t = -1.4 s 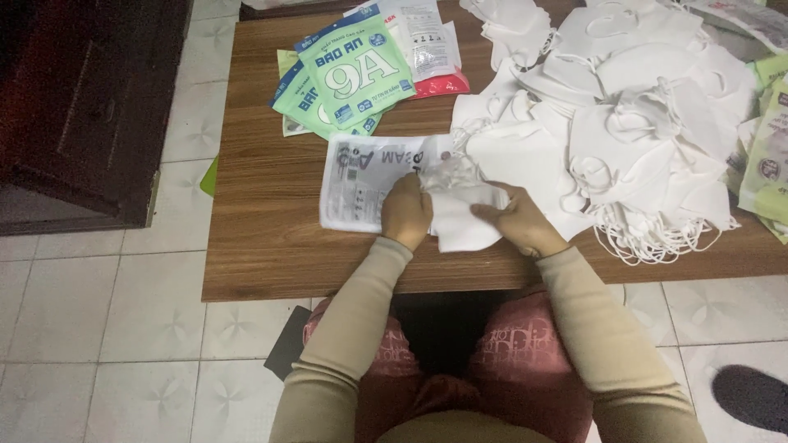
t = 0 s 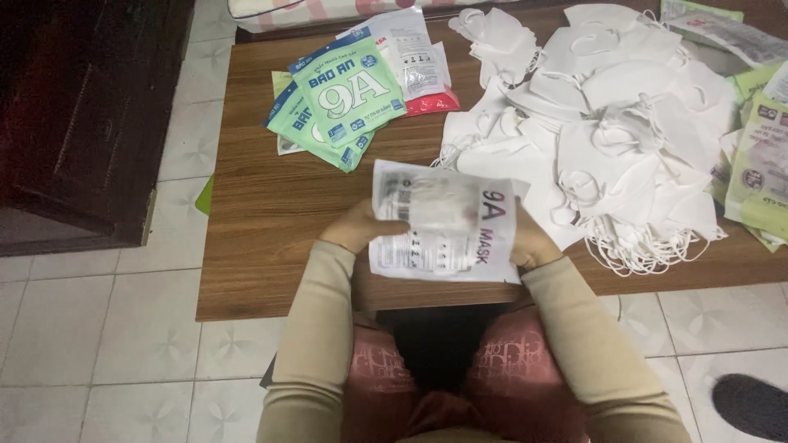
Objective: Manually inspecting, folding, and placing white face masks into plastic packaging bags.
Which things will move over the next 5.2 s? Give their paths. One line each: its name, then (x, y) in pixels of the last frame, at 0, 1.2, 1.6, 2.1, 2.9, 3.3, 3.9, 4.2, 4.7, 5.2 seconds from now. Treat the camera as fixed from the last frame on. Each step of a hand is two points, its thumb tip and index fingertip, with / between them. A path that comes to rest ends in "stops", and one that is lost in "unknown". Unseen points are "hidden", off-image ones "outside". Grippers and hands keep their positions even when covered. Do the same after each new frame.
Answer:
white 9A MASK plastic bag: (446, 223) (387, 61) stops
stack of folded white masks: hidden (491, 184) (458, 233) (455, 236) (435, 228) (454, 235) (459, 254) (463, 264) (461, 244) (414, 191)
white face mask: hidden hidden hidden (502, 185) (480, 214) (477, 233) (471, 257) (471, 269) (478, 238) hidden
left hand: (407, 234)/(409, 209) (433, 198)/(434, 187) (449, 209)/(454, 201) (450, 217)/(457, 213) (461, 212)/(462, 207) (462, 215)/(465, 214) (471, 225)/(470, 219) (475, 230)/(471, 223) (471, 227)/(468, 208) (410, 182)/(409, 181)
right hand: (481, 192)/(479, 182) (530, 178)/(534, 171) (469, 210)/(472, 201) (534, 189)/(550, 174) (484, 211)/(489, 204) (487, 209)/(480, 200) (479, 218)/(474, 227) (475, 224)/(472, 231) (489, 200)/(485, 209) (515, 198)/(507, 181)

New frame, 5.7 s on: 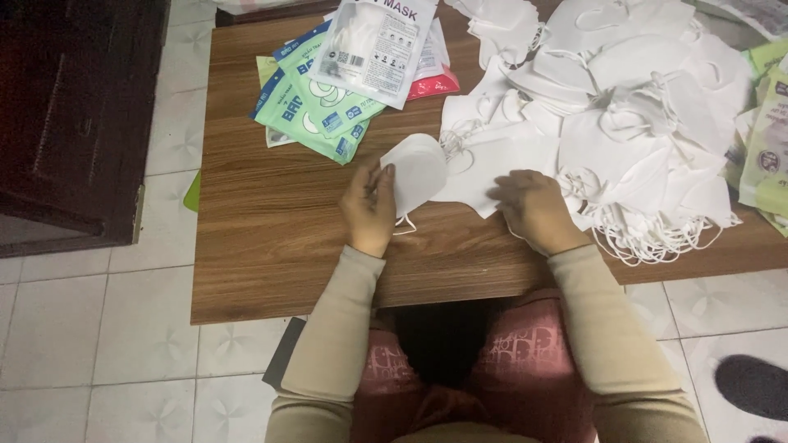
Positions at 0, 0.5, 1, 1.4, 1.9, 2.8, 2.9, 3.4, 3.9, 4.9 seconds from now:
stack of folded white masks: (409, 176) (404, 197) (440, 234) (439, 222) (440, 219) (442, 222) (425, 195) (411, 185) (406, 179) (437, 220)
white face mask: (490, 177) (468, 247) (453, 244) (449, 224) (455, 220) hidden hidden hidden hidden hidden
white face mask: hidden hidden hidden hidden hidden hidden hidden (491, 174) (456, 233) (443, 223)
left hand: (385, 167)/(384, 160) (413, 180)/(413, 170) (450, 202)/(450, 197) (422, 182)/(424, 179) (421, 181)/(421, 176) (436, 197)/(433, 188) (410, 185)/(408, 174) (379, 169)/(385, 150) (399, 178)/(404, 169) (402, 181)/(413, 186)
right hand: (499, 205)/(491, 195) (487, 204)/(480, 201) (464, 204)/(462, 197) (459, 215)/(471, 178) (474, 200)/(483, 187) (470, 196)/(474, 190) (499, 192)/(496, 170) (495, 201)/(489, 190) (493, 192)/(482, 187) (473, 208)/(483, 183)

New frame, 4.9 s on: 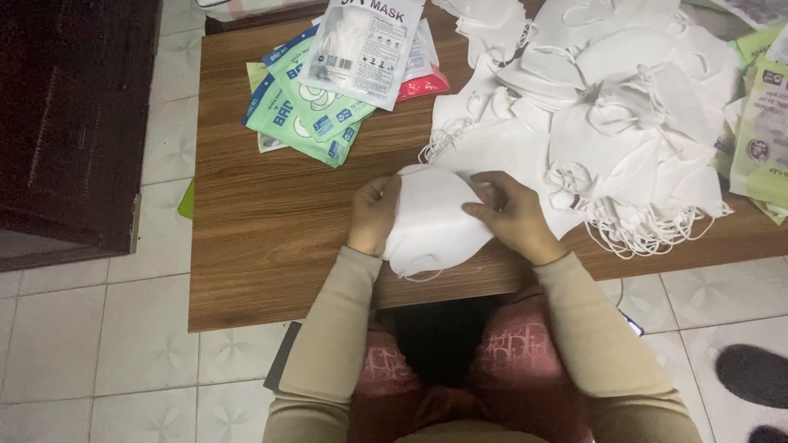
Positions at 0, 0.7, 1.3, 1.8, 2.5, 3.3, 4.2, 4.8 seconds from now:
stack of folded white masks: (431, 219) (436, 228) (396, 188) (392, 175) (416, 213) (403, 201) (378, 183) (437, 245)
white face mask: hidden hidden (480, 171) (430, 232) hidden hidden hidden hidden
white face mask: hidden hidden hidden hidden (484, 159) (484, 159) (477, 168) (445, 248)
left hand: (395, 181)/(406, 186) (423, 195)/(419, 179) (367, 171)/(374, 159) (384, 170)/(388, 163) (400, 187)/(400, 175) (379, 179)/(389, 170) (369, 180)/(375, 165) (439, 204)/(444, 202)
right hand: (466, 205)/(475, 180) (461, 199)/(464, 192) (494, 203)/(483, 190) (469, 202)/(459, 198) (494, 202)/(487, 181) (489, 202)/(482, 191) (498, 173)/(497, 171) (451, 210)/(451, 202)

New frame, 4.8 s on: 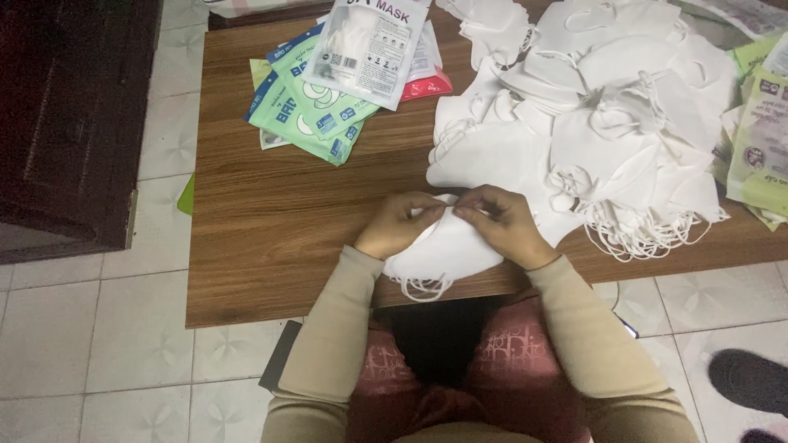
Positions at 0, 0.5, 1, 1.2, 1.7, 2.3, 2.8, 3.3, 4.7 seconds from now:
stack of folded white masks: (441, 246) (412, 206) (391, 195) (411, 194) (405, 207) (426, 195) (438, 242) (423, 214) (417, 207)
left hand: (444, 205)/(448, 203) (386, 181)/(379, 173) (374, 224)/(381, 207) (421, 231)/(417, 193) (430, 193)/(439, 172) (390, 214)/(380, 155) (434, 219)/(398, 156) (399, 176)/(408, 188) (388, 162)/(420, 164)
right hand: (455, 211)/(456, 203) (458, 201)/(440, 183) (440, 218)/(440, 202) (434, 230)/(428, 208) (432, 222)/(436, 212) (447, 223)/(442, 197) (452, 251)/(440, 234) (473, 192)/(454, 145) (456, 192)/(441, 182)

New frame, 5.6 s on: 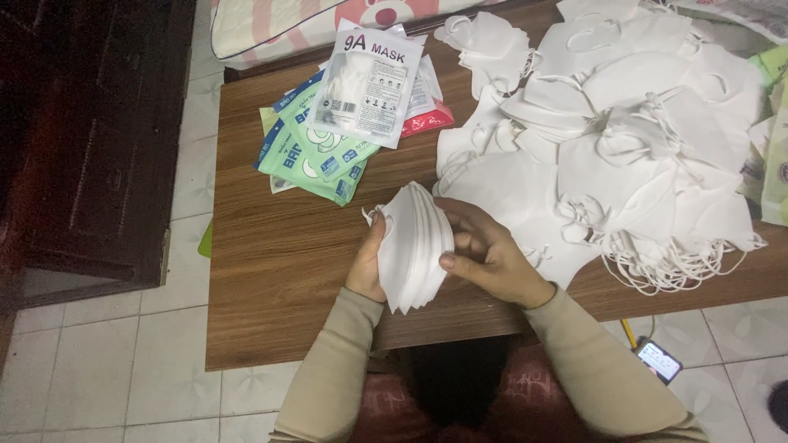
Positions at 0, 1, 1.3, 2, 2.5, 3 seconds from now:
right hand: (441, 263)/(435, 203) (442, 256)/(434, 224) (452, 253)/(446, 226) (456, 237)/(434, 220) (448, 240)/(436, 219) (512, 216)/(514, 180)

